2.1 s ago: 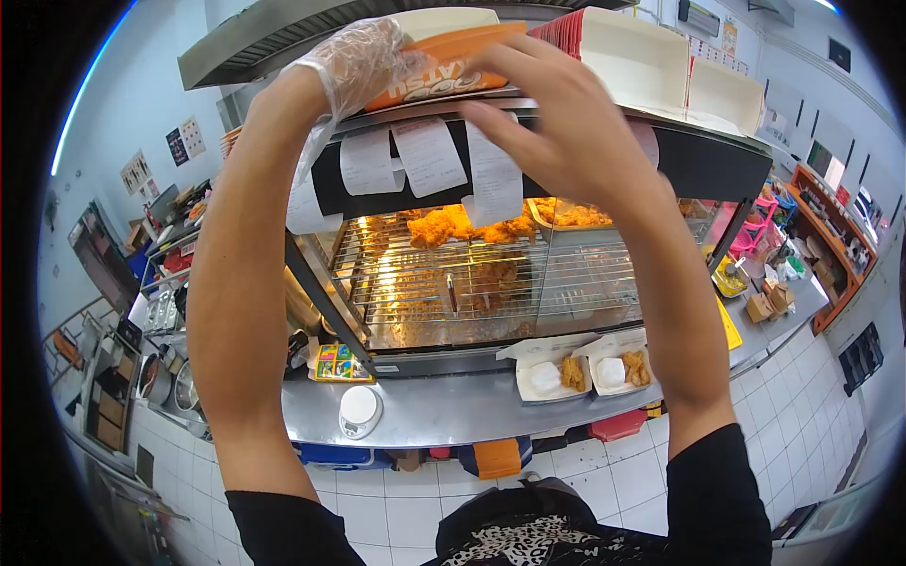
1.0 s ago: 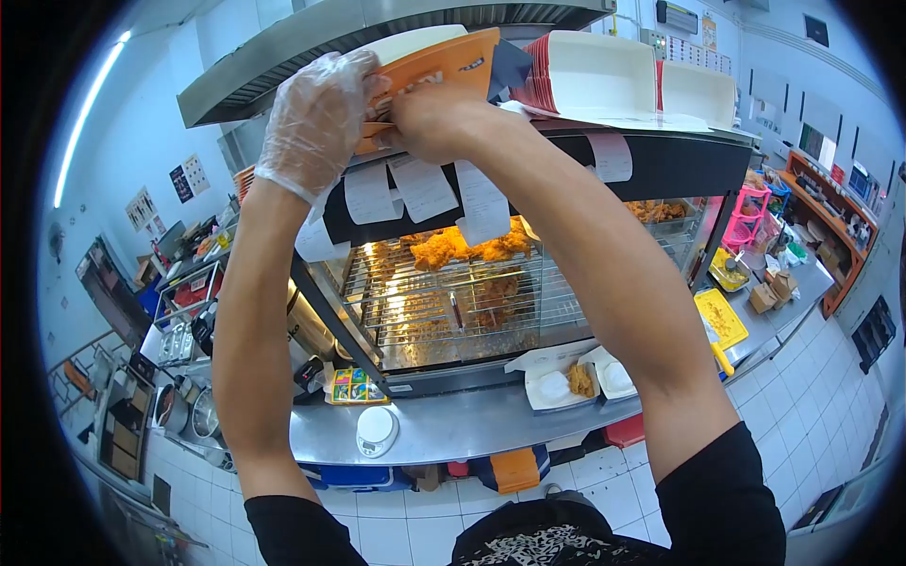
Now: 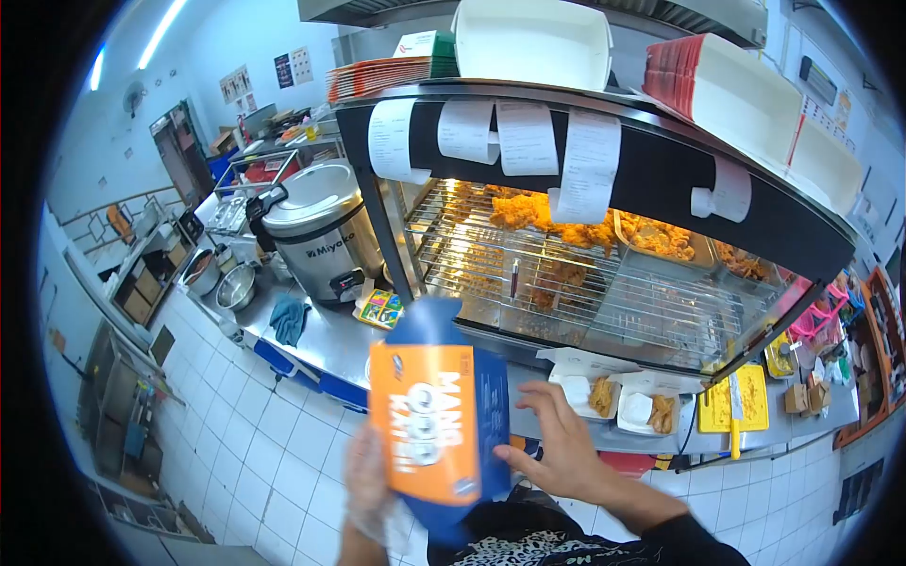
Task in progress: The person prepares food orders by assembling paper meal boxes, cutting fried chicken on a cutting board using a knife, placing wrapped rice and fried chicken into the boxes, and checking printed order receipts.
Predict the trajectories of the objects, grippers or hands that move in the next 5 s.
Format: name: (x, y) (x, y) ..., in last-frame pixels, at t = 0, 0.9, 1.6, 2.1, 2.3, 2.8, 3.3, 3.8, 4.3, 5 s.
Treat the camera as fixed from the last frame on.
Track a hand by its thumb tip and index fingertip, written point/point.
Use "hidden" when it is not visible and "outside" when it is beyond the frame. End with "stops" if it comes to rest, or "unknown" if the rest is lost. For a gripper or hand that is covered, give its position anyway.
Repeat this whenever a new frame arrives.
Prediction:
orange and blue paper meal box: (439, 422) (468, 412) (419, 358) (415, 355) (424, 360) (422, 363) (425, 361) outside (429, 378) (404, 345)
orange and blue paper meal box: hidden (488, 366) (469, 353) (454, 340) (454, 340) (454, 340) (476, 368) (651, 562) (501, 403) (453, 359)
small white kitchen scale: (388, 360) (388, 360) (388, 360) (367, 348) (359, 343) (341, 331) stops
left hand: (374, 431)/(391, 419) (424, 427)/(437, 416) (380, 365)/(381, 364) (381, 368)/(385, 352) (395, 365)/(399, 349) (346, 337)/(334, 305) (394, 347)/(388, 339) (394, 388)/(417, 362) (353, 341)/(358, 339) (325, 413)/(326, 412)
right hand: (499, 450)/(524, 411) (514, 411)/(513, 413) (485, 357)/(498, 347) (438, 350)/(462, 354) (438, 349)/(455, 344) (441, 369)/(455, 366) (448, 371)/(457, 372) (667, 565)/outside (459, 383)/(467, 384) (333, 410)/(342, 404)

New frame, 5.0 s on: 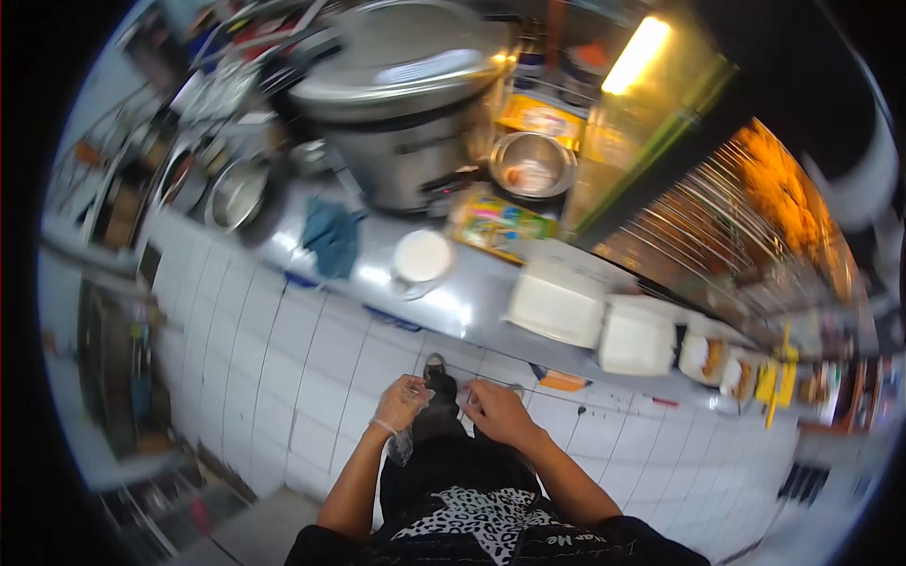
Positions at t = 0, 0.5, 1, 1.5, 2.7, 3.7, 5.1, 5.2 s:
blue cooler lid: hidden (264, 260) (274, 249) (265, 252) (286, 249) hidden hidden hidden
wrapped rice ball: hidden hidden hidden hidden (324, 220) (453, 299) (563, 304) (563, 304)
wrapped rice ball: hidden hidden hidden hidden hidden (613, 339) (631, 344) (631, 344)
left hand: (428, 393)/(422, 385) (291, 358)/(293, 361) (289, 386)/(290, 387) (320, 256)/(321, 250) (320, 217)/(332, 225) (460, 322)/(469, 270) (592, 347)/(588, 343) (597, 347)/(590, 344)
right hand: (463, 407)/(469, 391) (293, 332)/(296, 323) (260, 248)/(265, 242) (258, 249)/(265, 247) (274, 260)/(280, 254) (599, 338)/(631, 355) (598, 353)/(602, 352) (600, 353)/(606, 351)

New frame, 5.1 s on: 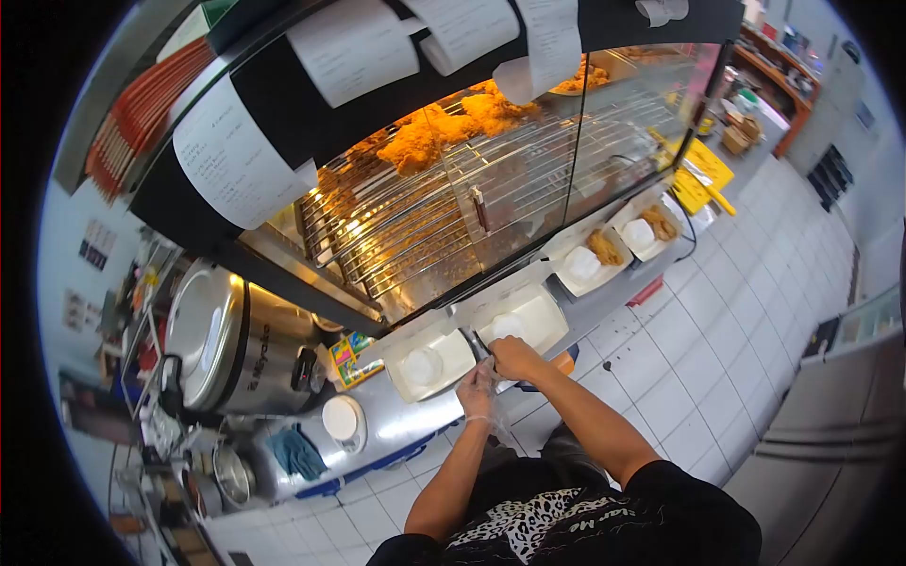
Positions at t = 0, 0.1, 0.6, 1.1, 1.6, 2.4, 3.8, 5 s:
yellow-handled knife: (706, 185) (706, 185) (706, 185) (706, 185) (706, 185) (706, 185) (718, 161) (712, 153)
left hand: (483, 365)/(484, 361) (486, 360)/(486, 360) (485, 361)/(490, 369) (425, 136)/(373, 139) (383, 126)/(354, 107) (347, 139)/(333, 121) (714, 159)/(692, 149) (688, 132)/(672, 127)
right hand: (492, 363)/(499, 357) (493, 362)/(500, 354) (530, 352)/(525, 343) (594, 314)/(591, 306) (577, 346)/(575, 338) (615, 343)/(618, 334) (735, 186)/(732, 180) (721, 158)/(719, 157)

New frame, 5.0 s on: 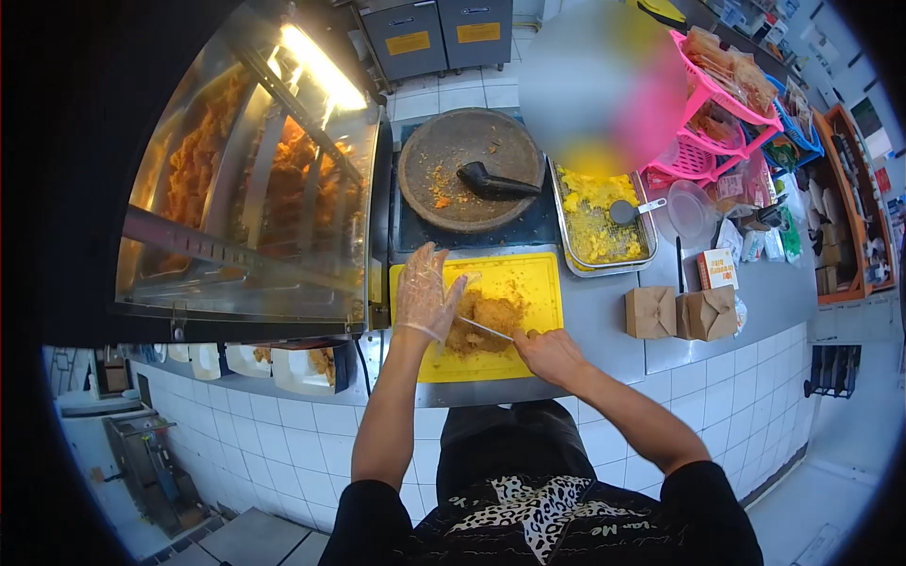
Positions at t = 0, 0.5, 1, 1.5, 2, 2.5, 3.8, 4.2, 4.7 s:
fried chicken cutlet: (462, 324) (462, 324) (462, 324) (462, 324) (462, 324) (462, 324) (447, 318) (410, 342) (198, 374)
yellow-handled knife: (498, 334) (491, 327) (495, 317) (500, 308) (492, 343) (490, 344) (527, 400) (522, 427) (408, 428)
left hand: (458, 279)/(440, 253) (448, 266)/(426, 236) (451, 269)/(434, 247) (451, 258)/(436, 242) (444, 294)/(424, 276) (445, 293)/(427, 267) (460, 325)/(458, 310) (409, 342)/(417, 332) (199, 375)/(196, 368)
right hand: (524, 348)/(528, 343) (525, 336)/(524, 330) (528, 332)/(525, 326) (528, 314)/(525, 309) (524, 354)/(524, 348) (518, 357)/(522, 352) (521, 427)/(519, 435) (514, 448)/(513, 456) (406, 453)/(409, 460)

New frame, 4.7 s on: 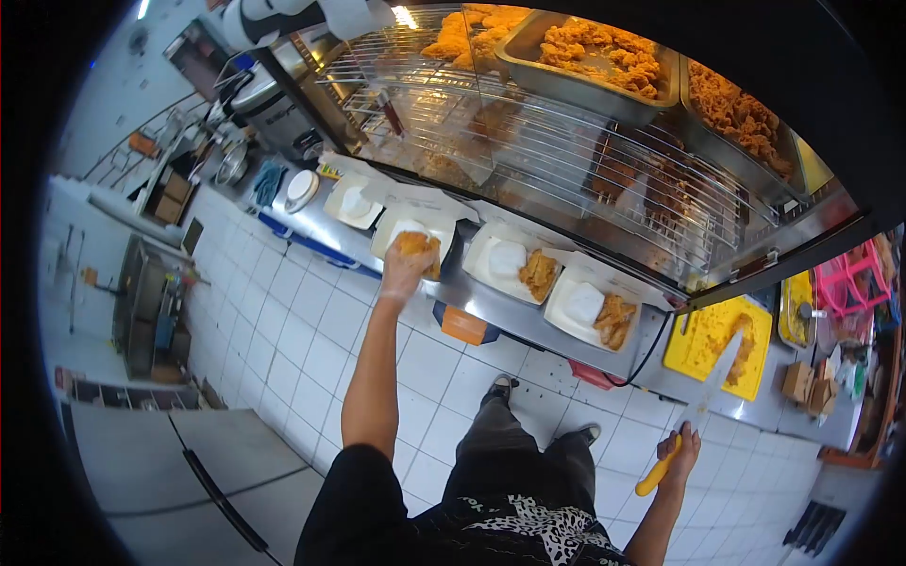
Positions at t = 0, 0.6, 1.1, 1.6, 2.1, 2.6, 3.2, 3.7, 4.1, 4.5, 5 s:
fried chicken cutlet: (739, 347) (739, 347) (740, 355) (732, 343) (433, 315) (372, 200) (370, 208) stops
yellow-handled knife: (701, 400) (701, 474) (703, 462) (735, 436) (731, 387) (657, 403) (699, 391) (737, 353) (735, 354) (727, 357) (727, 357)
left hand: (437, 253)/(427, 242) (651, 409)/(679, 378) (735, 384)/(758, 349) (739, 354)/(740, 344) (456, 314)/(455, 299) (367, 182)/(357, 178) (359, 186)/(360, 183) (361, 222)/(355, 220) (304, 205)/(296, 205) (383, 148)/(368, 142) (387, 120)/(379, 115)
right hand: (690, 423)/(684, 432) (671, 480)/(657, 485) (684, 477)/(670, 481) (711, 452)/(701, 457) (721, 396)/(714, 404) (660, 418)/(651, 423) (688, 402)/(678, 408) (725, 366)/(740, 366) (721, 389)/(732, 388) (593, 372)/(610, 365) (483, 359)/(492, 354)

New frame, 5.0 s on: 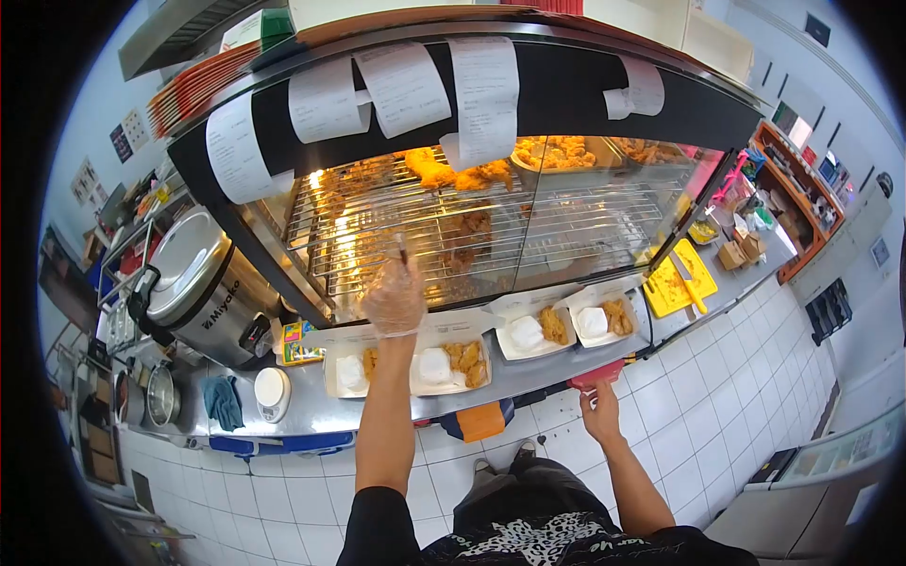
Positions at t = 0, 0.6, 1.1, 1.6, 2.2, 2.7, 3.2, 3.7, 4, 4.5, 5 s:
sliding glass door: (495, 243) (415, 247) (409, 245) (402, 241) (404, 243) (406, 251) stops
red and white paper meal box: (716, 50) (716, 50) (716, 50) (716, 50) (716, 50) (716, 50) (716, 50) (729, 49) (726, 49) (799, 74) (410, 445)
left hand: (413, 261)/(398, 260) (319, 283)/(309, 294) (311, 286)/(298, 295) (311, 289)/(297, 302) (306, 290)/(296, 300) (508, 248)/(470, 221) (743, 103)/(732, 74) (731, 73)/(722, 58) (756, 85)/(754, 72) (851, 159)/(848, 148) (369, 476)/(372, 463)
right hand: (583, 398)/(587, 389) (564, 400)/(565, 392) (553, 409)/(554, 401) (542, 408)/(544, 400) (546, 395)/(547, 386) (603, 328)/(605, 315) (719, 239)/(721, 229) (765, 110)/(766, 92) (743, 96)/(742, 84) (760, 105)/(760, 92) (626, 324)/(625, 308)

